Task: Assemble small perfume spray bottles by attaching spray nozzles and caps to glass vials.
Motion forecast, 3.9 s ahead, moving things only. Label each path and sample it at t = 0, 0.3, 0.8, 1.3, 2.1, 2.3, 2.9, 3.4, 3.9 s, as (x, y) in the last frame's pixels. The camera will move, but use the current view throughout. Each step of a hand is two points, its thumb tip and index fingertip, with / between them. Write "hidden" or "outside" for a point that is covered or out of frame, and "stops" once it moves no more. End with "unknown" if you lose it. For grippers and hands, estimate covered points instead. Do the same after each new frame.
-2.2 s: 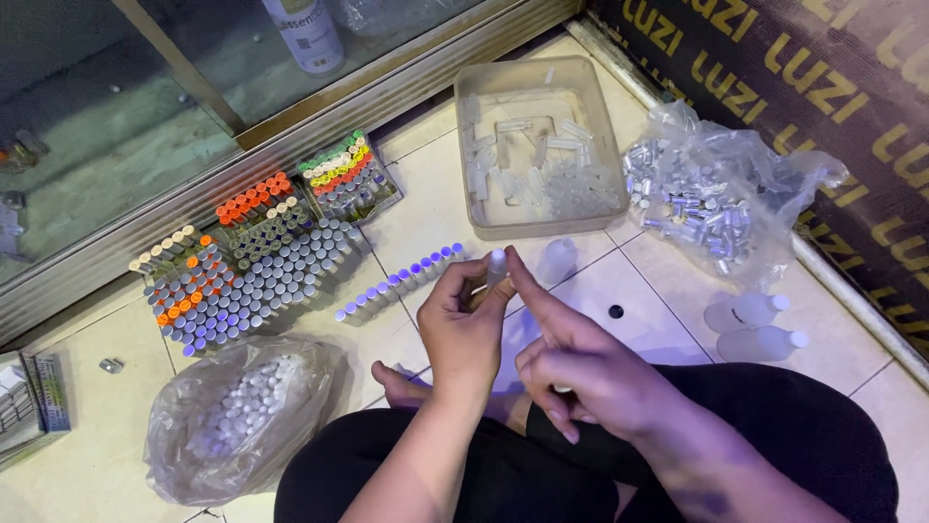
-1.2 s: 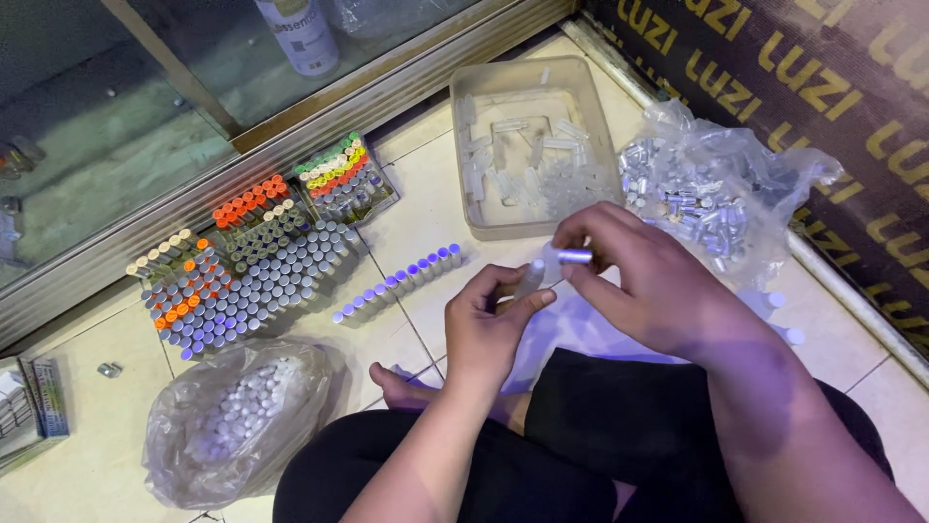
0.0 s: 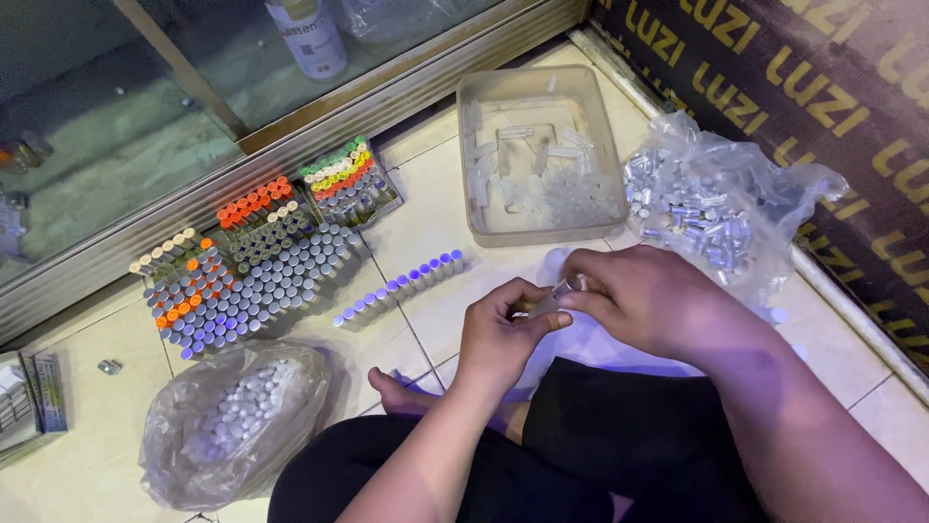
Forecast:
small glass vial: (543, 307) (542, 308) (543, 307) (542, 308) (522, 273) (494, 271) hidden hidden (467, 261)
silver metal cap: (565, 289) (563, 292) (562, 291) (563, 294) (532, 268) (498, 263) (468, 256) (471, 256) (465, 252)
left hand: (569, 315)/(550, 299) (569, 317)/(549, 301) (570, 318)/(548, 303) (569, 321)/(550, 303) (499, 347)/(477, 286) (386, 341)/(372, 304) (345, 342)/(329, 309) (343, 335)/(327, 307) (492, 375)/(494, 354)
right hand: (565, 293)/(579, 289) (568, 302)/(574, 289) (568, 300)/(564, 287) (565, 303)/(569, 304) (528, 281)/(529, 271) (500, 273)/(500, 261) (474, 265)/(472, 257) (477, 269)/(476, 252) (509, 296)/(472, 322)

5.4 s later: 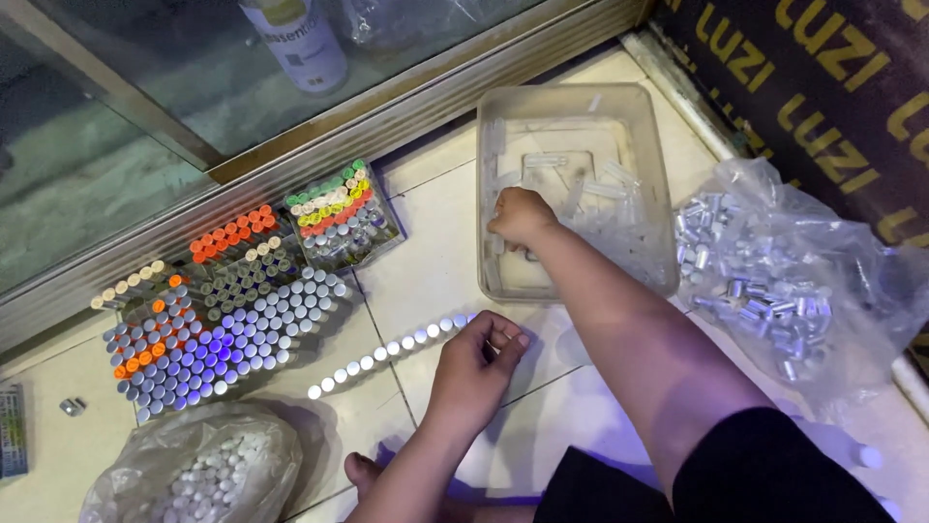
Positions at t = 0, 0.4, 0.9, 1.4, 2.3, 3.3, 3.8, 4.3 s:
small glass vial: hidden (517, 291) (523, 362) (508, 358) (522, 405) (528, 410) stops
translucent plastic squeeze bottle: (588, 351) (588, 351) (588, 351) (582, 349) (624, 376) (623, 378) (626, 377) (630, 376)
left hand: (521, 338)/(521, 341) (535, 343)/(502, 307) (542, 375)/(542, 361) (524, 369)/(527, 364) (558, 404)/(546, 414) (561, 406)/(552, 420) (565, 409)/(551, 426) (566, 411)/(552, 425)
right hand: (496, 226)/(500, 219) (515, 288)/(526, 266) (626, 336)/(628, 327) (569, 381)/(588, 319) (614, 406)/(608, 336) (628, 387)/(597, 352) (634, 389)/(597, 357) (640, 383)/(599, 357)

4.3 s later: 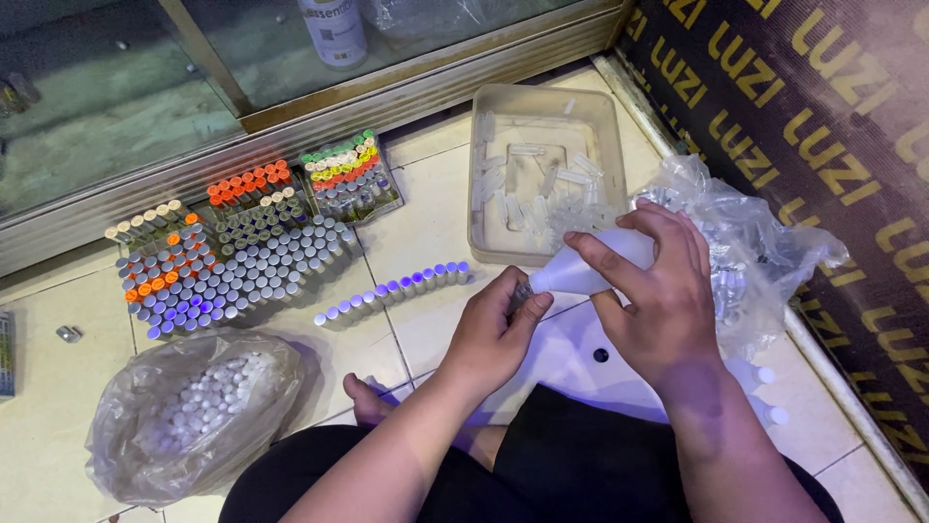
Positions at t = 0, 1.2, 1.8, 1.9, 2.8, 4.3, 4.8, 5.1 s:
right hand: (599, 274)/(572, 241) (607, 269)/(572, 242) (604, 267)/(574, 244) (608, 270)/(574, 244) (620, 277)/(575, 243) (628, 287)/(574, 243) stops

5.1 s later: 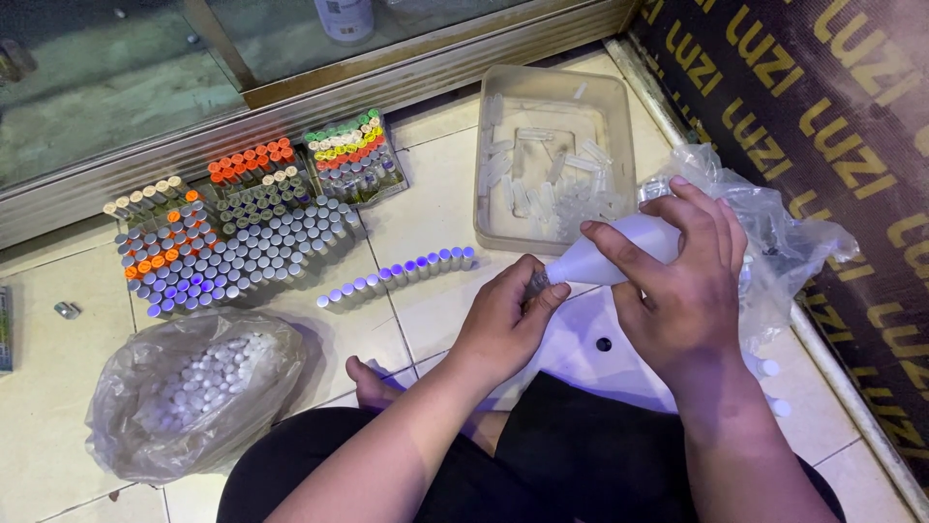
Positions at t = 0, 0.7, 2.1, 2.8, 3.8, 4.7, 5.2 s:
translucent plastic squeeze bottle: (613, 251) (612, 252) (613, 253) (612, 253) (612, 254) (612, 253) (591, 263)
right hand: (641, 273)/(589, 230) (643, 275)/(589, 231) (643, 279)/(588, 230) (648, 276)/(588, 233) (646, 276)/(589, 233) (645, 275)/(590, 233) (581, 292)/(576, 223)

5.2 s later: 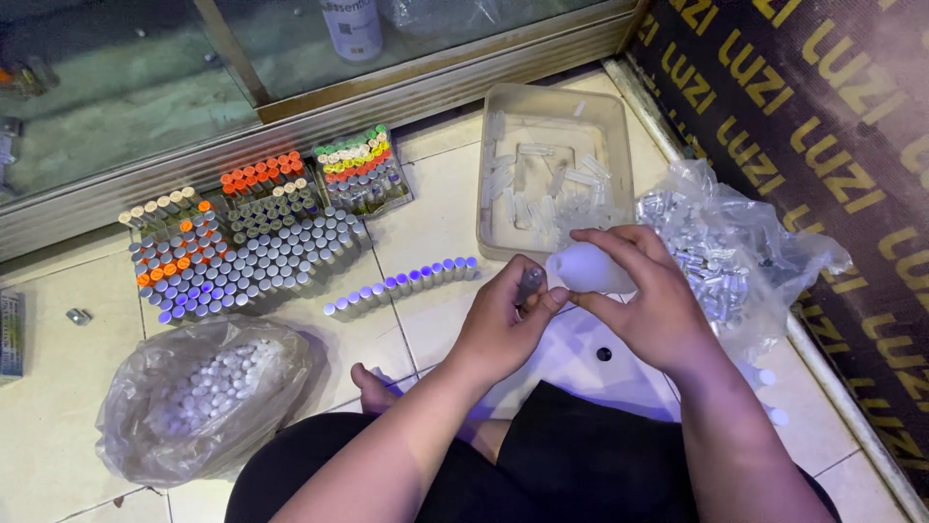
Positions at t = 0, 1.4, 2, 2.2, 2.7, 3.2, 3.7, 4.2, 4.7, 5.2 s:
small glass vial: (530, 283) (508, 274) (454, 271) (344, 297) (177, 406) (162, 404) (184, 395) (244, 360) (538, 313) (571, 318)
translucent plastic squeeze bottle: (589, 270) (566, 293) stops
white spray nozzle: hidden hidden hidden hidden hidden hidden hidden (360, 328) (636, 322) (623, 311)
left hand: (561, 288)/(544, 296) (521, 279)/(527, 279) (464, 283)/(472, 280) (360, 306)/(371, 301) (192, 403)/(200, 398) (179, 401)/(187, 396) (199, 394)/(206, 387) (266, 365)/(270, 358) (552, 328)/(554, 327) (587, 329)/(590, 323)
right hand: (580, 299)/(575, 232) (561, 316)/(562, 273) (591, 318)/(594, 310) (479, 339)/(483, 327) (258, 392)/(250, 385) (262, 391)/(244, 386) (262, 390)/(256, 391) (345, 343)/(341, 338) (627, 336)/(631, 316) (622, 321)/(621, 304)

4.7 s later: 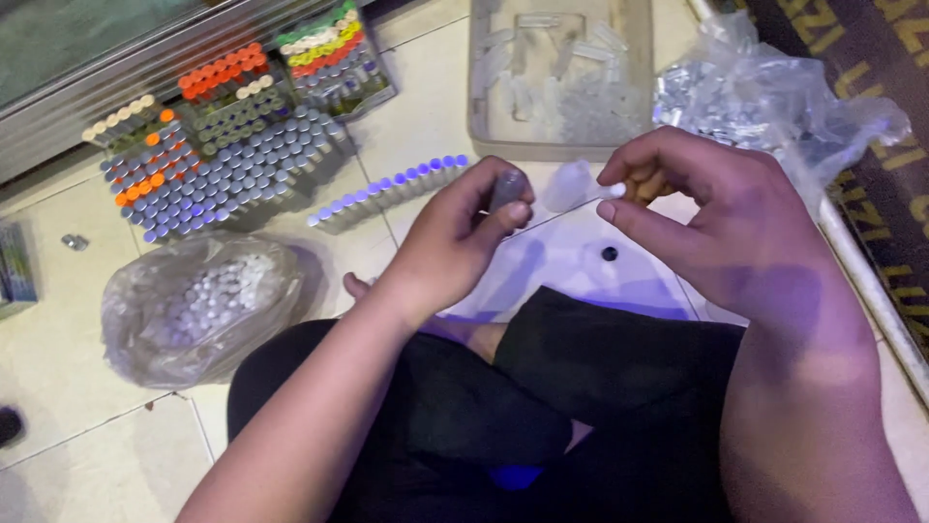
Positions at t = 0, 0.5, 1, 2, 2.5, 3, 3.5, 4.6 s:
small glass vial: (505, 192) (549, 200) (549, 213) (539, 221) (555, 213) (554, 210) (531, 191) (528, 195)
white spray nozzle: (614, 190) (605, 183) (580, 197) (561, 212) (572, 208) (568, 204) (539, 183) (532, 186)
left hand: (521, 208)/(523, 206) (568, 211)/(571, 204) (571, 225)/(578, 202) (554, 229)/(566, 210) (554, 213)/(570, 215) (552, 213)/(564, 215) (534, 196)/(546, 201) (550, 195)/(541, 210)
right hand: (604, 208)/(609, 185) (602, 194)/(602, 175) (583, 201)/(577, 186) (561, 220)/(569, 219) (579, 210)/(579, 210) (568, 213)/(579, 212) (602, 171)/(608, 184) (621, 183)/(565, 166)

